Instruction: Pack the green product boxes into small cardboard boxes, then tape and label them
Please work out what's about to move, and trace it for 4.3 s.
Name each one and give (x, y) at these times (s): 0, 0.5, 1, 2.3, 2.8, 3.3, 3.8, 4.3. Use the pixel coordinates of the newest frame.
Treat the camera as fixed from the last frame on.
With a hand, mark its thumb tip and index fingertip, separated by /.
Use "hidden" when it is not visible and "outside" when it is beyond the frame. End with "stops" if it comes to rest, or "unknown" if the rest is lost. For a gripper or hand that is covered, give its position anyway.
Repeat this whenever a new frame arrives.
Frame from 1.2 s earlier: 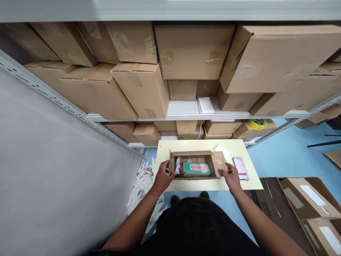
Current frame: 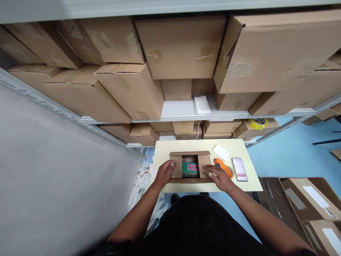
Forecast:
orange and blue tape dispenser: (223, 168) (223, 168) (220, 167) (191, 161) stops
left hand: (173, 164)/(175, 164) (171, 160)/(172, 153) (175, 169)/(178, 164) (172, 162)/(176, 164) (176, 161)/(177, 164) (160, 164)/(162, 165) (169, 165)/(170, 167) (179, 174)/(177, 162)
right hand: (208, 174)/(203, 169) (213, 153)/(213, 156) (220, 168)/(221, 168) (188, 160)/(198, 165) (185, 161)/(195, 166) (189, 161)/(199, 165) (187, 161)/(194, 162) (186, 160)/(193, 160)

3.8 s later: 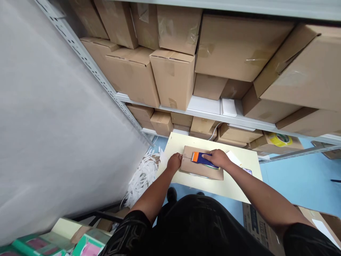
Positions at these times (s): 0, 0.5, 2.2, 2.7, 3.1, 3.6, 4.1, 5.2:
small cardboard box: (202, 164) (205, 164) (203, 162) (201, 162) (203, 162) (204, 162) (205, 153) (205, 153)
orange and blue tape dispenser: (204, 160) (206, 159) hidden (231, 172) (236, 175) (236, 175) (231, 170) (237, 180)
left hand: (181, 155)/(182, 157) (192, 166)/(191, 154) (193, 166)/(192, 153) (178, 165)/(180, 157) (187, 172)/(184, 156) (190, 154)/(190, 151) (183, 156)/(182, 153) (238, 166)/(233, 168)

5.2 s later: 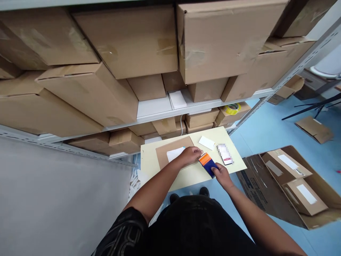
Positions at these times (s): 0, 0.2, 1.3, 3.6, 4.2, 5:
small cardboard box: (174, 153) (174, 153) (175, 152) (175, 161) stops
orange and blue tape dispenser: (208, 165) (217, 163) (218, 171) (199, 178) (197, 174) (197, 172)
left hand: (204, 152)/(203, 155) (211, 153)/(208, 156) (206, 149)/(203, 147) (183, 184)/(179, 164) (199, 190)/(195, 184) (200, 186)/(202, 180)
right hand: (212, 167)/(214, 171) (217, 164)/(221, 170) (214, 164)/(214, 175) (201, 171)/(197, 177) (198, 168)/(196, 173) (196, 173)/(196, 174)

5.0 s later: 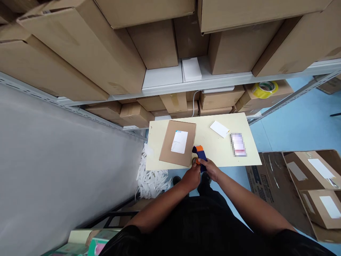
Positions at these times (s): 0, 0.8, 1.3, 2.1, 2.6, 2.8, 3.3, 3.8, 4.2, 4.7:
small cardboard box: (178, 143) (179, 143) (181, 141) (175, 135) (176, 135) (172, 137) (171, 136) (172, 135) (179, 138) (175, 139)
orange and blue tape dispenser: (199, 159) (199, 166) (199, 170) (203, 143) (197, 161) (197, 149) (198, 141) (203, 151) (201, 143) (197, 142)
left hand: (200, 172)/(204, 167) (181, 166)/(180, 149) (188, 162)/(183, 146) (180, 162)/(186, 143) (182, 162)/(188, 143) (191, 159)/(188, 140) (172, 151)/(168, 135) (177, 147)/(167, 135) (184, 165)/(181, 149) (186, 160)/(183, 143)
right hand: (198, 159)/(198, 160) (201, 163)/(200, 166) (201, 166)/(198, 169) (204, 139)/(203, 143) (198, 157)/(194, 159) (199, 145)/(195, 147) (199, 136)/(197, 140) (203, 148)/(203, 150) (203, 140)/(199, 143) (199, 139)/(196, 143)

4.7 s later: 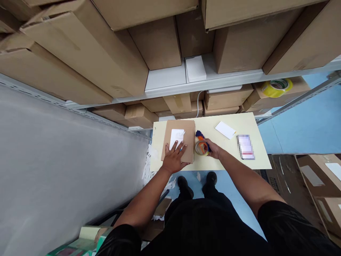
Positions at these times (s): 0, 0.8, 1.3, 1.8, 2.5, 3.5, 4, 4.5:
orange and blue tape dispenser: (201, 144) (203, 146) (207, 166) (203, 180) (193, 173) (221, 150) stops
left hand: (190, 163)/(187, 145) (185, 167)/(189, 152) (192, 159)/(193, 142) (196, 158)/(196, 141) (197, 155)/(196, 141) (154, 140)/(158, 141) (152, 145)/(157, 144) (155, 155)/(159, 151)
right hand: (203, 140)/(201, 145) (204, 141)/(203, 146) (208, 158)/(205, 162) (202, 174)/(201, 177) (188, 173)/(195, 171) unknown

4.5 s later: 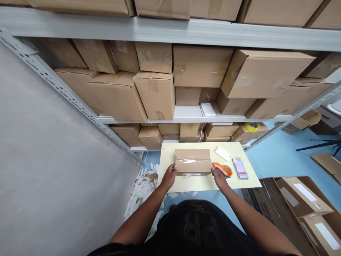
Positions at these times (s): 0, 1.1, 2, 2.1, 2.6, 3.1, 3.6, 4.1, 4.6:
white label sheet: (223, 153) (223, 153) (225, 154) (223, 154) (221, 154) (225, 154) (221, 151) (225, 151) (216, 148)
left hand: (177, 168)/(178, 165) (227, 155)/(228, 155) (227, 150)/(225, 149) (225, 148)/(221, 146) (220, 148)/(218, 147) (227, 152)/(225, 149) (231, 153)/(229, 154) (231, 149)/(229, 153) (217, 140)/(216, 142)
right hand: (213, 168)/(210, 169) (240, 162)/(238, 165) (238, 161)/(237, 164) (238, 161)/(237, 164) (239, 163)/(237, 165) (239, 163)/(237, 166) (241, 163)/(239, 166) (238, 162)/(237, 164) (225, 150)/(223, 146)

